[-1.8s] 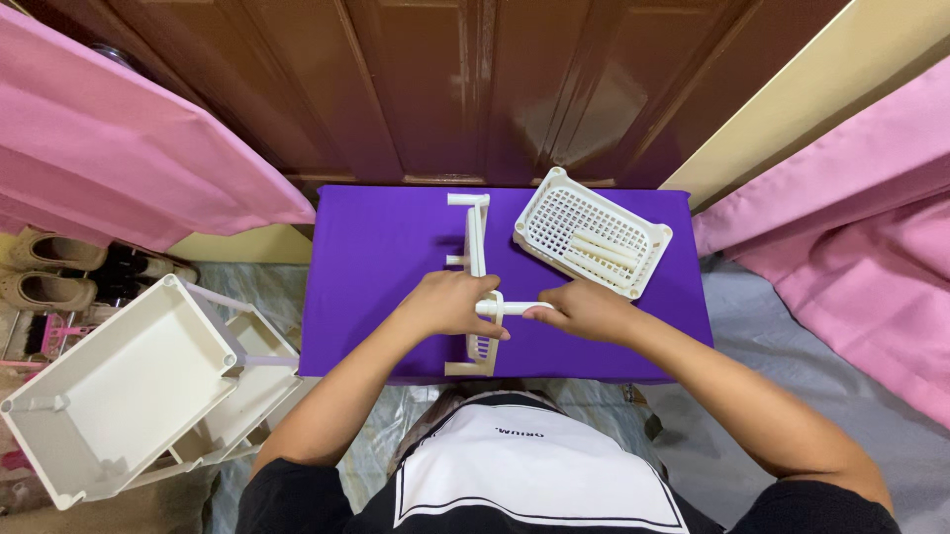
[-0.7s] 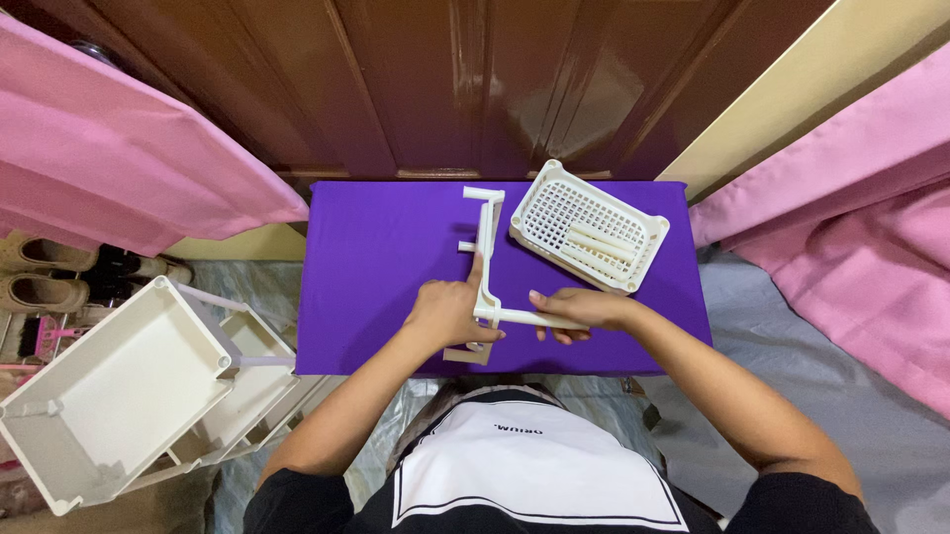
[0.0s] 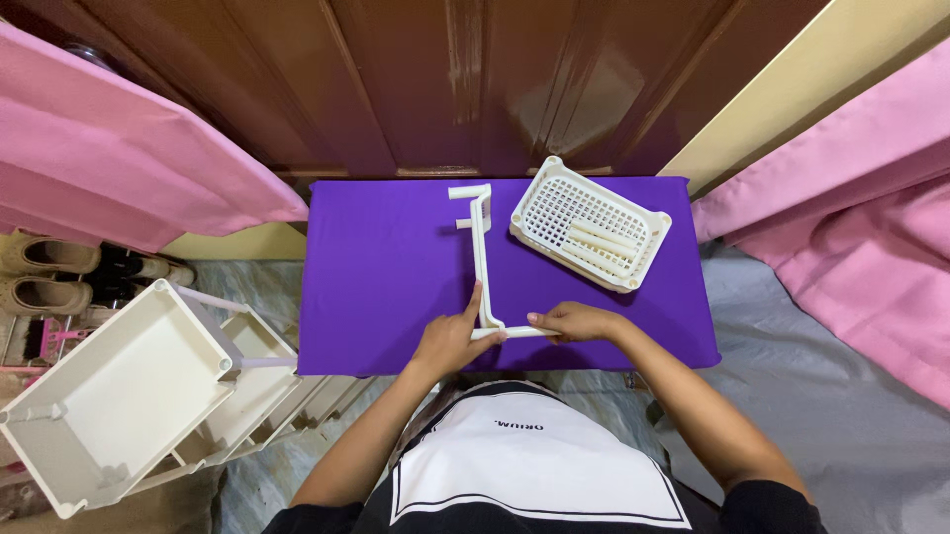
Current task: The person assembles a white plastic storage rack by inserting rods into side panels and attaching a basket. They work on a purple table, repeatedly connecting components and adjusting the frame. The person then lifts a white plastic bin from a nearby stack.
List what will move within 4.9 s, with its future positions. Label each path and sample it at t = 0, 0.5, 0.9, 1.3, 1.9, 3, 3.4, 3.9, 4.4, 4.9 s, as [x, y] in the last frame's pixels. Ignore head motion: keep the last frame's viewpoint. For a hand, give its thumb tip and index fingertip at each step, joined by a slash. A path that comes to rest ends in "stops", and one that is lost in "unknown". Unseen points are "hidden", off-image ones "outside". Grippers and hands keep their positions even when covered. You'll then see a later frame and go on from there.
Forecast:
long white plastic rod: [534, 331] [536, 336] [534, 334] [531, 338] [532, 337] [598, 256] [595, 250] [594, 246] hidden hidden
short white plastic leg: [481, 334] hidden hidden hidden hidden [483, 335] [476, 336] [475, 335] [467, 335] [533, 315]
short white plastic leg: [463, 191] [467, 196] [463, 194] [470, 195] [467, 193] [476, 189] [472, 192] [473, 190] [467, 191] [403, 241]
left hand: [500, 338]/[474, 280] [491, 318]/[477, 282] [487, 319]/[475, 282] [490, 317]/[480, 282] [484, 315]/[476, 281] [493, 303]/[478, 269] [493, 280]/[479, 245] [496, 281]/[481, 247] [476, 272]/[493, 258] [478, 271]/[478, 265]
right hand: [529, 318]/[561, 343] [539, 325]/[555, 335] [529, 318]/[558, 347] [532, 321]/[554, 342] [528, 332]/[539, 335] [585, 264]/[595, 255] [590, 253]/[595, 243] [571, 246]/[578, 230] [485, 322]/[490, 318] [529, 297]/[530, 288]

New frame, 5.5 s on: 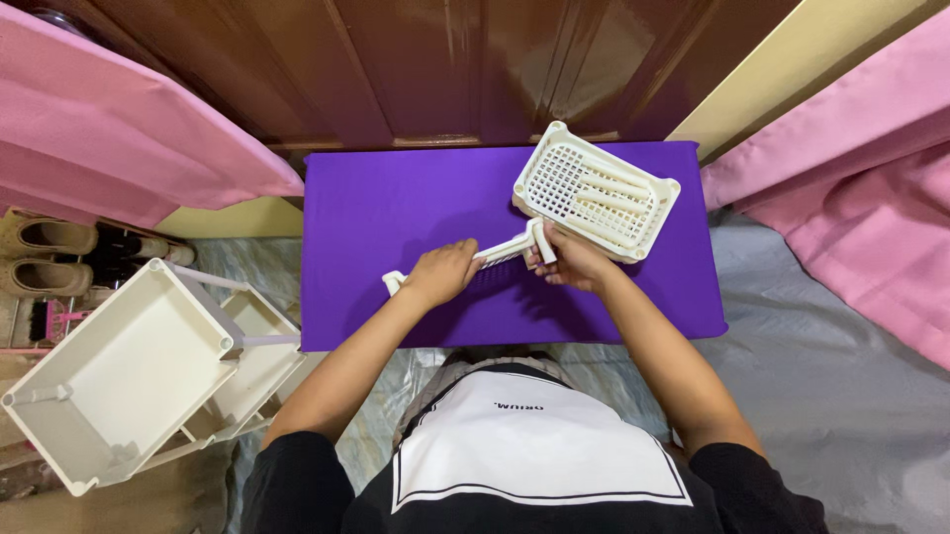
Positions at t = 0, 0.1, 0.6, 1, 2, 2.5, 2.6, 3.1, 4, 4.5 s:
short white plastic leg: [545, 248] [542, 243] [535, 229] [542, 230] [543, 237] [536, 231] [536, 229] [542, 236] [534, 234] [559, 253]
left hand: [482, 260]/[468, 252] [481, 260]/[466, 253] [487, 258]/[473, 263] stops
right hand: [550, 224]/[535, 252] [548, 223]/[533, 251] [526, 229]/[540, 238] [553, 206]/[536, 238] [557, 218]/[537, 247] [549, 224]/[537, 249] [543, 228]/[535, 250] [537, 235]/[544, 242] [542, 221]/[536, 249] [554, 248]/[561, 252]

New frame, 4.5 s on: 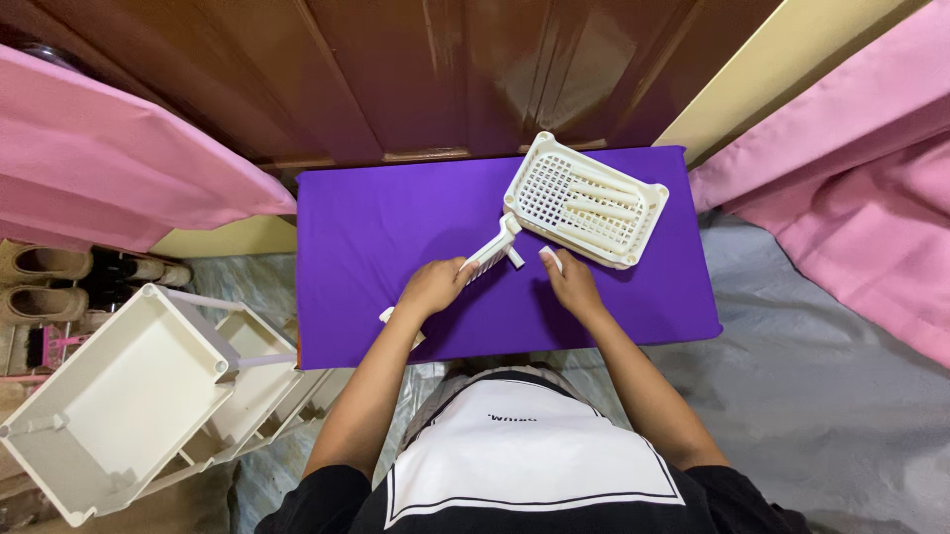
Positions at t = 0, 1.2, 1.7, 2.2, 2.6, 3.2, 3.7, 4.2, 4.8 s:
short white plastic leg: [515, 257] [532, 254] [547, 228] [494, 220] [495, 222] [489, 217] [492, 213] [500, 216] [498, 219]
short white plastic leg: [417, 340] [434, 344] [473, 298] [482, 271] [483, 264] stops
short white plastic leg: hidden [408, 349] [422, 338] [445, 335] [452, 329] stops
left hand: [474, 264]/[467, 274] [471, 263]/[462, 273] [437, 227]/[460, 262] [496, 243]/[487, 195] [492, 243]/[476, 196] [481, 254]/[477, 205] stops
right hand: [546, 255]/[553, 258] [540, 247]/[541, 237] [548, 213]/[551, 239] [501, 222]/[511, 244] [493, 202]/[499, 236] [487, 230]/[506, 221] [493, 206]/[503, 238] [508, 183]/[509, 239] [494, 232]/[517, 228]

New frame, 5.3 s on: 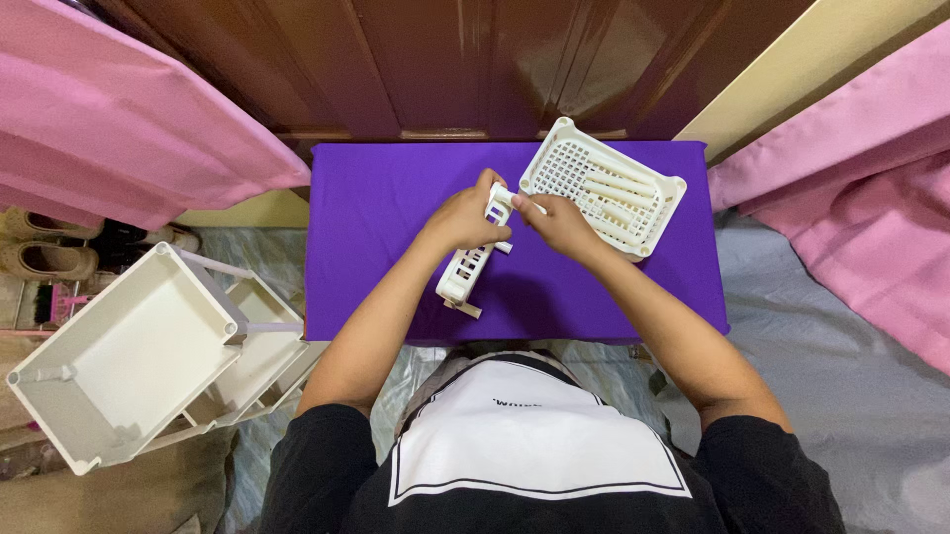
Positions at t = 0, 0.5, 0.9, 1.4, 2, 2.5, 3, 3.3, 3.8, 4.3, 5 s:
white slotted plastic tray: [473, 249] [461, 249] [473, 249] [474, 250] [471, 257] [504, 260] [481, 260] stops
short white plastic leg: [525, 205] [563, 219] [582, 210] [579, 210] hidden hidden hidden hidden hidden hidden hidden
short white plastic leg: [503, 246] [504, 244] [502, 245] [504, 244] [537, 214] [559, 182] [526, 187] [533, 195] [521, 192] [523, 203] [534, 205]
short white plastic leg: [469, 310] [477, 311] [474, 311] [473, 309] [495, 290] hidden hidden hidden hidden [513, 166] [509, 163]
left hand: [505, 237]/[497, 186] [485, 225]/[473, 179] [501, 233]/[490, 181] [504, 233]/[494, 183] [490, 250]/[498, 193] [507, 211]/[499, 153] [520, 219]/[519, 170] [527, 213]/[518, 183] [519, 213]/[512, 182] [518, 221]/[513, 187] [520, 223]/[511, 191]
right hand: [515, 199]/[529, 221] [550, 224]/[574, 219] [580, 215]/[584, 205] [571, 215]/[578, 203] [534, 200]/[538, 222] [551, 178]/[559, 193] [516, 181]/[527, 211] [531, 159]/[540, 212] [526, 176]/[535, 194] [533, 173]/[534, 215] [537, 168]/[549, 219]

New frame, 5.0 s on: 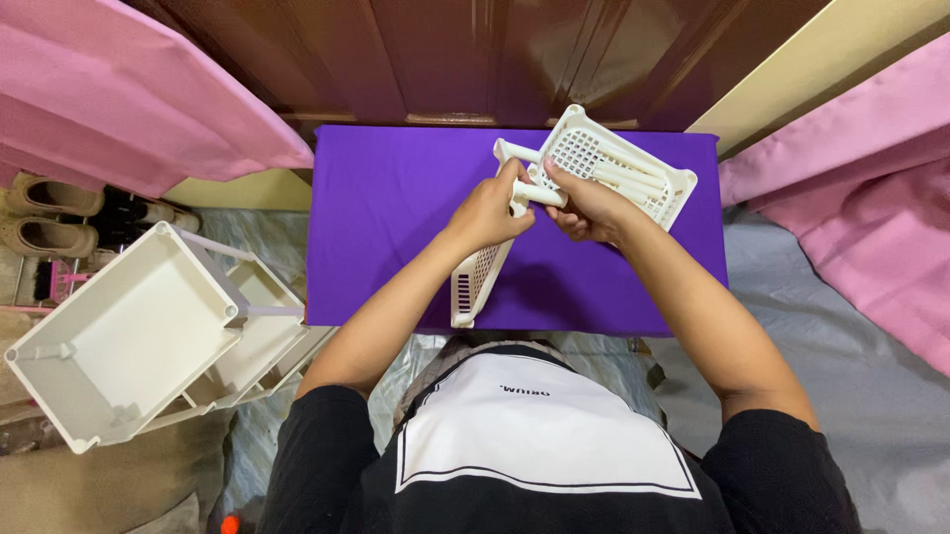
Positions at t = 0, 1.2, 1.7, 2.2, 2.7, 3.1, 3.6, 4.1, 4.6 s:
white slotted plastic tray: [484, 255] [482, 265] [491, 272] [484, 276] [485, 247] [482, 247] [483, 251] [476, 245] [500, 247]
short white plastic leg: [545, 196] [544, 208] [542, 202] [556, 210] [588, 216] [610, 218] [597, 203] hidden hidden
short white plastic leg: [521, 151] [527, 161] [533, 164] [537, 181] [514, 149] [512, 148] [512, 154] [509, 150] [551, 171]
left hand: [530, 214]/[521, 180] [535, 225]/[527, 192] [536, 225]/[529, 191] [529, 225]/[522, 193] [509, 208]/[492, 178] [506, 208]/[488, 178] [504, 215]/[485, 185] [505, 218]/[488, 187] [523, 258]/[516, 221]
right hand: [550, 158]/[560, 211] [551, 188]/[563, 227] [558, 194]/[553, 214] [549, 213]/[549, 222] [576, 220]/[580, 218] [606, 221]/[613, 213] [593, 211]/[601, 199] [585, 194]/[598, 190] [549, 143]/[551, 186]

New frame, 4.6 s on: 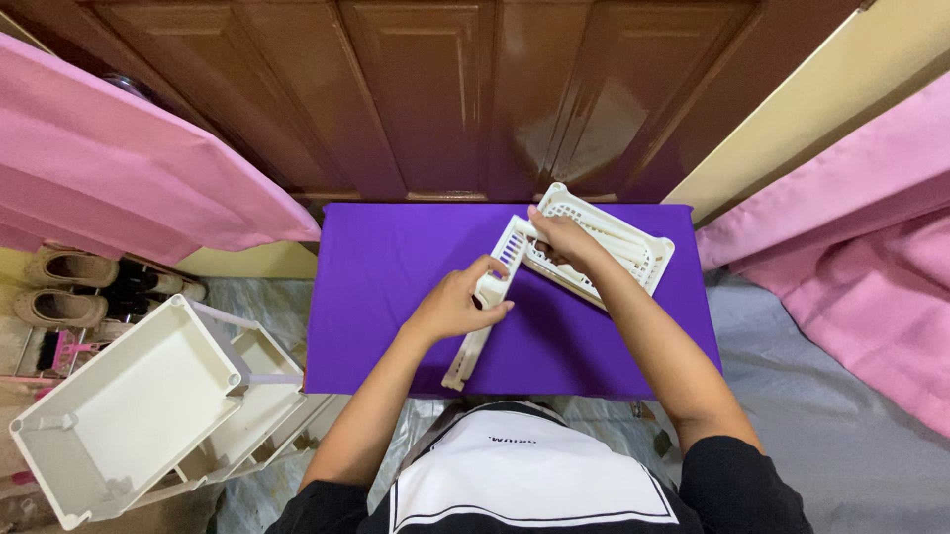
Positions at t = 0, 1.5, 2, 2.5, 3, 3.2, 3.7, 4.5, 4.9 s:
short white plastic leg: [534, 231] [513, 257] [513, 262] [526, 268] [516, 265] [518, 266] [515, 261] [528, 264] [533, 263]
left hand: [508, 312]/[500, 278] [515, 287]/[504, 246] [517, 291]/[506, 248] [523, 295]/[511, 253] [521, 292]/[509, 254] [522, 293]/[507, 254] [521, 290]/[508, 252] [503, 281]/[488, 245] [503, 279]/[489, 242]
right hand: [531, 207]/[535, 244] [514, 233]/[520, 268] [523, 244]/[531, 270] [524, 237]/[532, 280] [523, 252]/[534, 264] [526, 242]/[531, 269] [525, 250]/[536, 260] [532, 265]/[552, 268] [537, 258]/[553, 264]

